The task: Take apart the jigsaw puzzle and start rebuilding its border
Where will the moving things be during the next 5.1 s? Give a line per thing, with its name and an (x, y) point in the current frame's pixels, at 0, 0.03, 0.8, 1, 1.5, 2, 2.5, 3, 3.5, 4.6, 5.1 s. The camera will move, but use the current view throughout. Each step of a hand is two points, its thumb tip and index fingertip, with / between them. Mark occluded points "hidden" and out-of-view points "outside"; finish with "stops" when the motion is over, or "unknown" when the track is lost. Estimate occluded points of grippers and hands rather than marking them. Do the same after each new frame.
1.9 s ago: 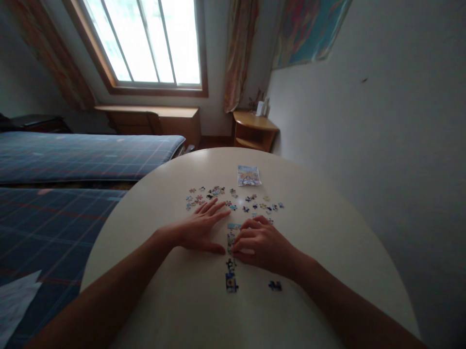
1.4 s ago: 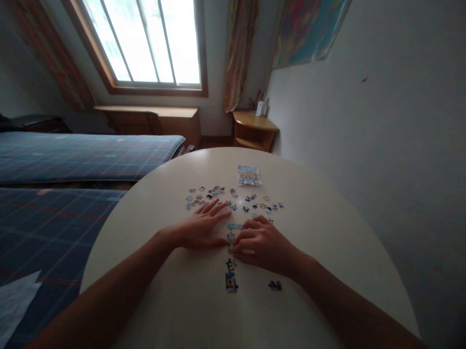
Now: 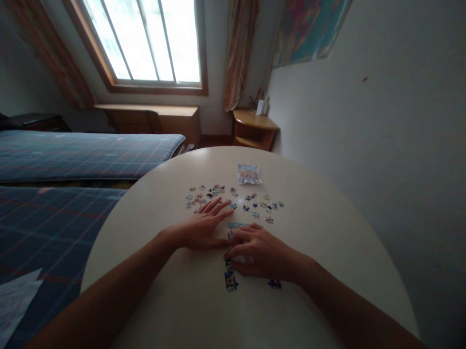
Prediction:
dark blue and cream jigsaw piece: (229, 264) (229, 264) (241, 266) (243, 264) (240, 257) (238, 257) (235, 250) (235, 250) (235, 250) hidden hidden
multicolored jigsaw piece with red tab: (231, 254) (231, 254) (231, 254) (224, 259) (223, 259) (223, 259) (223, 259) (223, 259) (223, 259) (222, 259) (230, 259)
left hand: (229, 246)/(234, 213) (228, 247)/(234, 213) (227, 250)/(235, 214) (222, 254)/(233, 213) (225, 246)/(235, 213) (228, 246)/(235, 235) (232, 247)/(233, 239) (231, 244)/(234, 239) (230, 244)/(234, 239) (217, 251)/(219, 247) (220, 260)/(214, 261)
right hand: (233, 266)/(228, 262) (234, 267)/(227, 262) (245, 277)/(244, 266) (246, 277)/(240, 264) (242, 269)/(241, 256) (243, 260)/(240, 255) (239, 253)/(238, 248) (239, 249)/(239, 250) (239, 253)/(245, 256) (228, 261)/(231, 256) (227, 262)/(226, 261)

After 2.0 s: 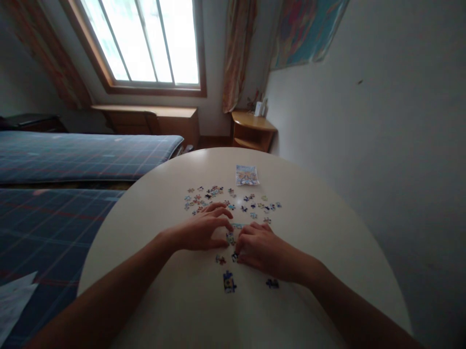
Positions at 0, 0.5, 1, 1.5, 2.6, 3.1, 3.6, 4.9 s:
dark blue and cream jigsaw piece: (235, 257) (232, 250) (232, 250) (233, 250) hidden hidden (233, 250) (233, 248)
multicolored jigsaw piece with red tab: (221, 260) (221, 260) (221, 260) (221, 260) (220, 259) (228, 259) (236, 260) (235, 256)
left hand: (226, 246)/(233, 235) (230, 247)/(231, 239) (229, 244)/(232, 239) (228, 244)/(232, 239) (215, 252)/(217, 247) (218, 260)/(212, 261) (222, 254)/(224, 256) (233, 255)/(236, 234)
right hand: (240, 260)/(237, 255) (237, 253)/(236, 248) (236, 249)/(237, 250) (236, 253)/(242, 256) (226, 261)/(229, 256) (225, 262)/(224, 261) (243, 257)/(242, 265) (240, 251)/(242, 253)

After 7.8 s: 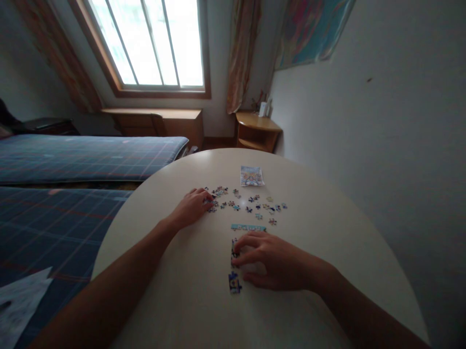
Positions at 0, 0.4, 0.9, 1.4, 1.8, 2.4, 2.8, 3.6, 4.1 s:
dark patterned jigsaw piece: hidden hidden hidden hidden (212, 204) (223, 202) (244, 217) (269, 237) (265, 244)
left hand: (212, 204)/(212, 201) (207, 199)/(209, 199) (215, 204)/(215, 202) (215, 205)/(217, 202) (215, 206)/(216, 203) (221, 203)/(226, 201) (242, 216)/(240, 217) (256, 282)/(275, 270) (248, 283)/(273, 272)
right hand: (246, 279)/(233, 271) (246, 278)/(233, 269) (262, 232)/(253, 230) (269, 225)/(261, 223) (267, 226)/(260, 224) (258, 228)/(252, 227) (248, 228)/(247, 211) (273, 239)/(270, 239) (268, 243)/(265, 245)

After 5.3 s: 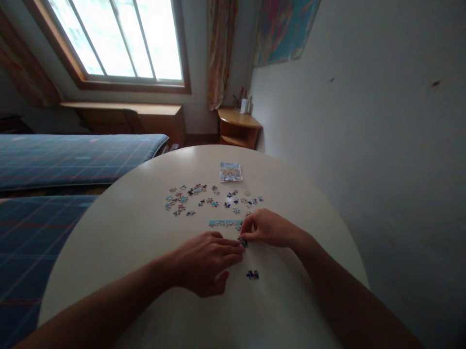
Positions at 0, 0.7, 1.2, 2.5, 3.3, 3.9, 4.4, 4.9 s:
left hand: (225, 278)/(245, 265) (226, 280)/(245, 264) (230, 277)/(247, 263) (181, 199)/(182, 195) (175, 196)/(176, 194) (196, 202)/(200, 194) (200, 204)/(204, 203) (196, 200)/(199, 196)
right hand: (244, 238)/(242, 240) (256, 225)/(254, 227) (257, 215)/(256, 216) (266, 200)/(263, 198) (262, 199)/(261, 197) (236, 210)/(229, 205) stops

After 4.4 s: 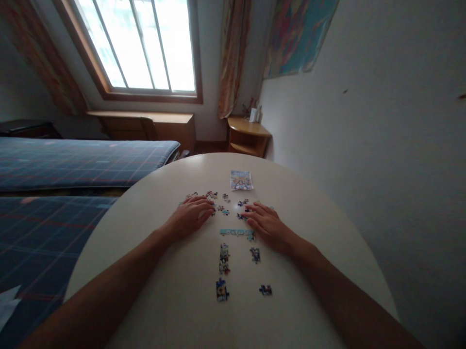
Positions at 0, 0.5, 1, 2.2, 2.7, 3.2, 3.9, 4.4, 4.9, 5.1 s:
blue and brown jigsaw piece: (225, 196) (225, 196) (225, 196) (223, 199) (221, 200) (223, 201) (240, 218) (255, 242) (262, 269) (261, 272)
left hand: (211, 211)/(215, 211) (207, 208)/(210, 204) (209, 207)/(212, 204) (218, 198)/(222, 195) (221, 202)/(222, 201) (222, 203)/(225, 200) (238, 219)/(242, 220) (244, 250)/(251, 246) (242, 271)/(256, 269) (242, 274)/(257, 269)
right hand: (247, 219)/(241, 215) (247, 220)/(241, 216) (247, 220)/(240, 216) (248, 220)/(240, 216) (248, 220)/(240, 217) (248, 219)/(241, 216) (243, 222)/(240, 217) (258, 246)/(258, 244) (267, 270)/(265, 267) (268, 272)/(266, 271)

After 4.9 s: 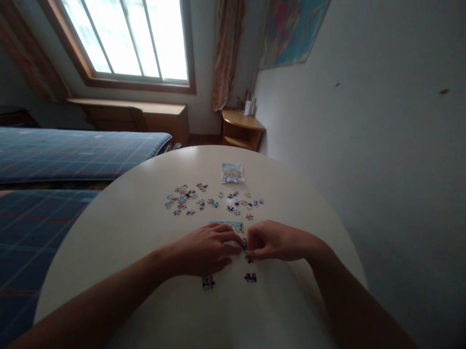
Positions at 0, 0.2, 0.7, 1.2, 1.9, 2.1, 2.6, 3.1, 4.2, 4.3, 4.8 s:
left hand: (229, 260)/(243, 259) (229, 263)/(244, 259) (230, 264)/(247, 259) (239, 290)/(256, 282) (238, 292)/(246, 287) (200, 211)/(201, 214) (177, 189)/(178, 188) (175, 189)/(176, 189) (195, 196)/(195, 193) (196, 196)/(195, 191) (198, 196)/(200, 193)
right hand: (254, 258)/(252, 256) (254, 261)/(252, 260) (254, 261)/(253, 263) (251, 259)/(252, 260) (252, 261)/(253, 256) (246, 232)/(249, 234) (247, 208)/(245, 204) (243, 208)/(242, 201) stops

